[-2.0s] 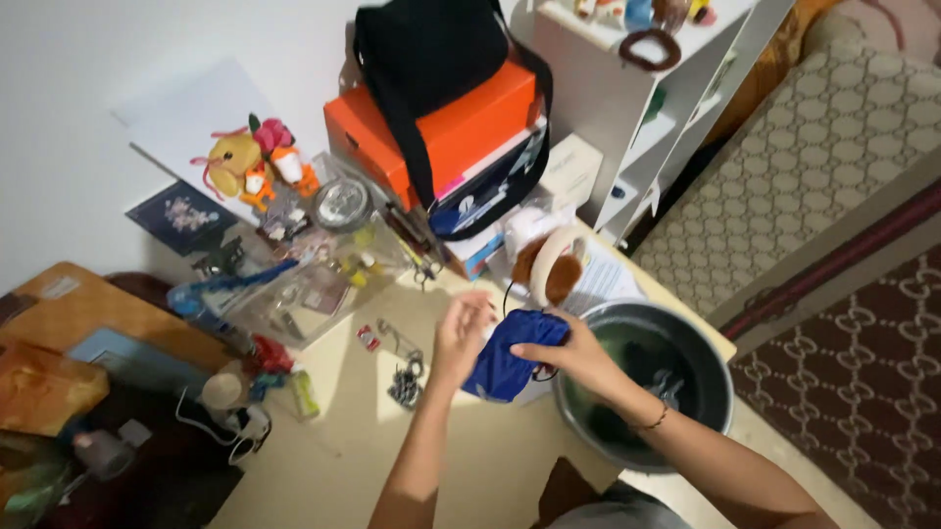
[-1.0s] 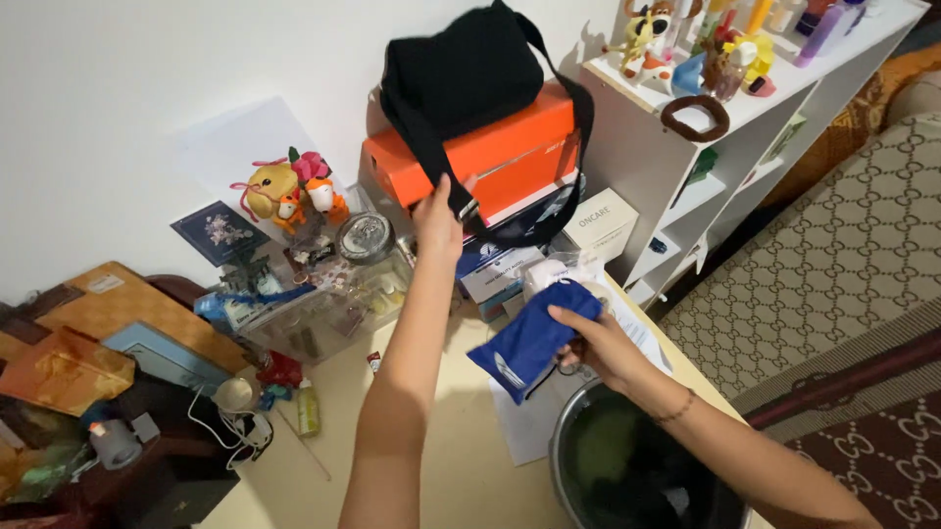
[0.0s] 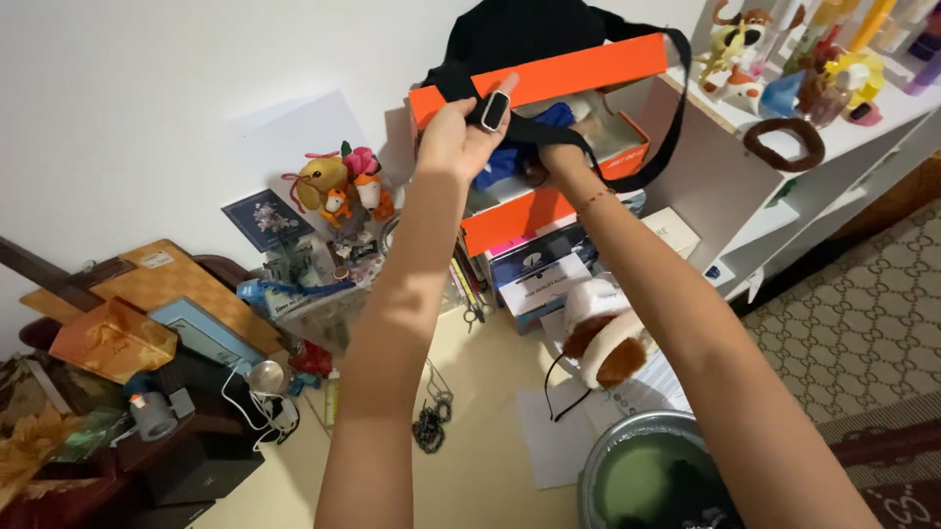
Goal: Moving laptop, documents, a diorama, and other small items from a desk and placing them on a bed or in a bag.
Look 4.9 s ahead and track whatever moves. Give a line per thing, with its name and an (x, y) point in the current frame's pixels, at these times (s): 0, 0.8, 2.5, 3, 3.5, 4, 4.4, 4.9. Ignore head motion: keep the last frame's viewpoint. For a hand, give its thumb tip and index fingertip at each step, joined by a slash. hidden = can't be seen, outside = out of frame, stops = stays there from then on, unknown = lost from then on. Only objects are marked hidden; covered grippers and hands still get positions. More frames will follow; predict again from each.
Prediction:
orange Nike shoebox: (541, 125) (415, 276) stops
black shoulder bag with rabbit print: (526, 29) (534, 102) hidden (357, 486) outside outside (366, 512) (314, 472)
left hand: (471, 98)/(482, 92) (492, 230)/(503, 231) (328, 481)/(337, 461) outside outside outside outside/(337, 516) (262, 514)/(291, 473)
right hand: (535, 122)/(531, 135) (531, 334)/(529, 296) unknown

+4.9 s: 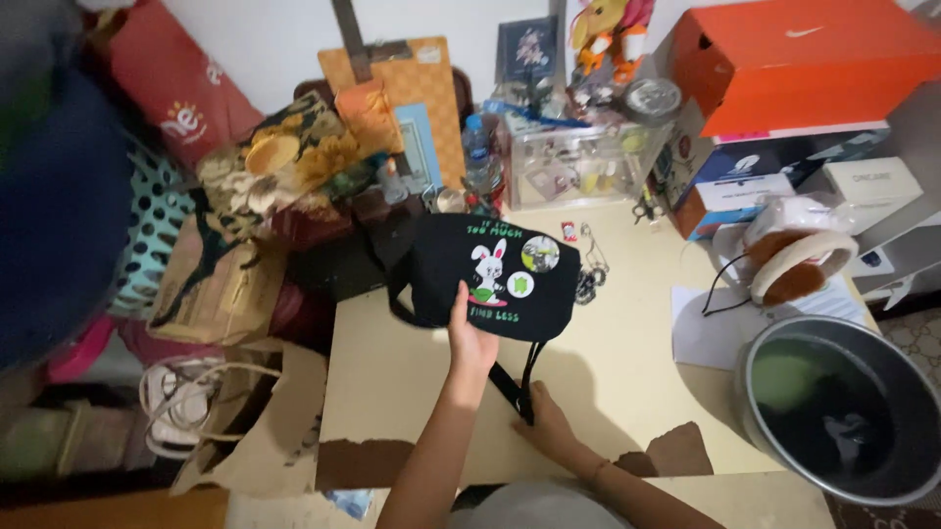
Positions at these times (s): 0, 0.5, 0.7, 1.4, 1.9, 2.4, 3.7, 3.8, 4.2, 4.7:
black shoulder bag with rabbit print: (493, 276) (484, 286) (511, 293) (504, 357) (419, 370) (225, 251) (244, 402) (263, 403) (349, 406) (315, 401)
brown paper bag with rope handles: (262, 423) (262, 423) (262, 423) (262, 423) (262, 423) (297, 408) (343, 419) (345, 424) (358, 393) (345, 396)
left hand: (460, 285)/(481, 267) (456, 295)/(474, 285) (468, 334)/(470, 311) (449, 352)/(474, 343) (373, 361)/(370, 357) (277, 413)/(285, 400) (339, 406)/(344, 387) (309, 403)/(313, 383) (287, 404)/(301, 388) (307, 385)/(300, 394)
right hand: (514, 422)/(516, 390) (505, 453)/(502, 437) (452, 352)/(444, 334) (447, 328)/(452, 282) (399, 344)/(400, 342) (255, 230)/(241, 213) (288, 374)/(243, 356) (293, 385)/(248, 376) (354, 408)/(355, 403) (344, 423)/(351, 421)

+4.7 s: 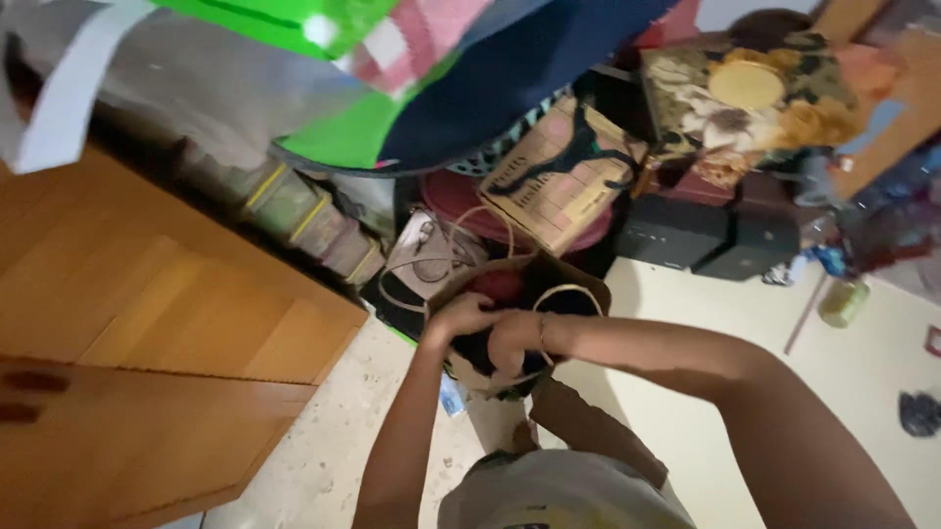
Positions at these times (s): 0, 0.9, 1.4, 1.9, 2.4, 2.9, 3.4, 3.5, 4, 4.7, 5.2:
white and brown furry ear headbands: outside outside outside outside outside outside outside outside outside (842, 374) (670, 340)
brown paper bag with rope handles: (512, 335) (430, 306) stops
left hand: (510, 313)/(491, 312) (630, 272)/(635, 250) (913, 410)/(912, 378) outside outside outside outside outside outside (819, 422)/(829, 376) (645, 400)/(625, 346)
right hand: (518, 365)/(519, 365) (719, 284)/(678, 258) outside outside outside outside outside outside outside (920, 457)/(937, 416) (766, 401)/(757, 354)

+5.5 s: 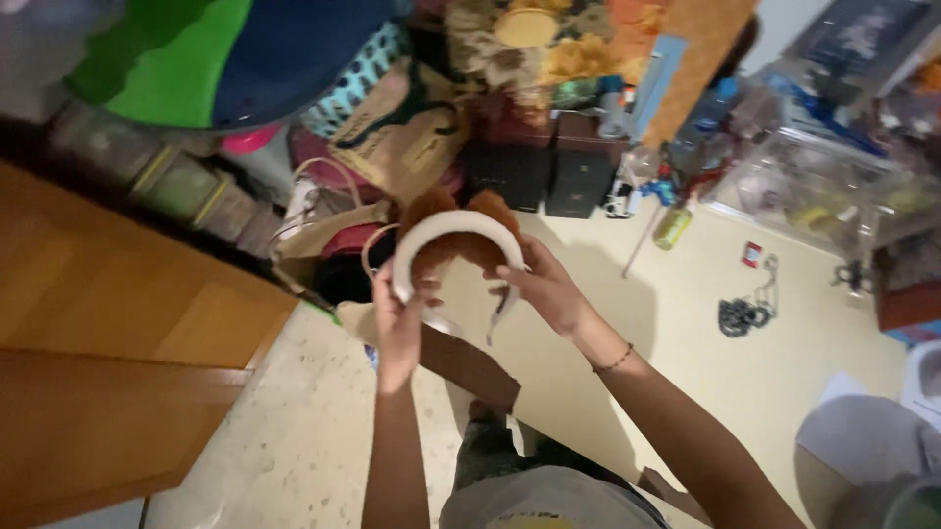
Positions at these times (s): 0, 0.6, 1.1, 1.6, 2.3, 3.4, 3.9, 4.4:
white and brown furry ear headbands: (459, 235) (329, 175) (374, 240) stops
small yellow-green bottle with white cap: (672, 226) (672, 226) (672, 226) (672, 226) (672, 226) (694, 298) (685, 316) (688, 320)
small red and white packet: (751, 254) (751, 254) (751, 254) (751, 254) (751, 254) (751, 254) (768, 260) (746, 292)
left hand: (422, 290)/(401, 255) (311, 230)/(284, 201) (351, 271)/(331, 255) (498, 253)/(499, 247) (680, 259)/(667, 237) (704, 314)/(699, 298) (701, 330)/(695, 309) (706, 334)/(698, 314)
right hand: (503, 267)/(499, 235) (373, 189)/(359, 146) (429, 221)/(410, 200) (612, 261)/(604, 249) (783, 345)/(779, 341) (702, 286)/(698, 274) (734, 264)/(745, 251) (741, 297)/(741, 287)

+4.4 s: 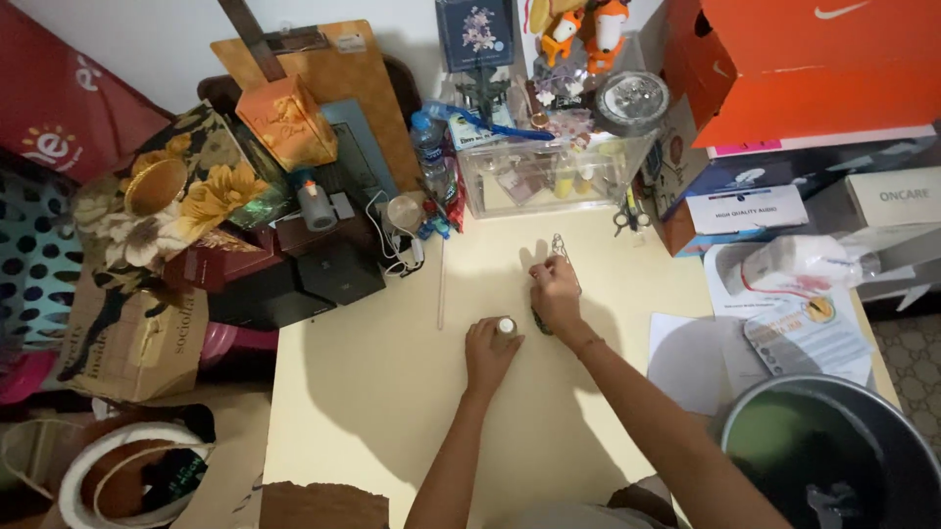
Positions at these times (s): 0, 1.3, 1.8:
small red and white packet: (538, 275) (634, 282) hidden
dark chain necklace: (543, 320) (605, 352) (594, 367)
left hand: (523, 338)/(507, 322) (519, 354)/(501, 337) (516, 368)/(491, 336)
right hand: (538, 281)/(532, 273) (549, 358)/(550, 335) (589, 187)/(625, 153)

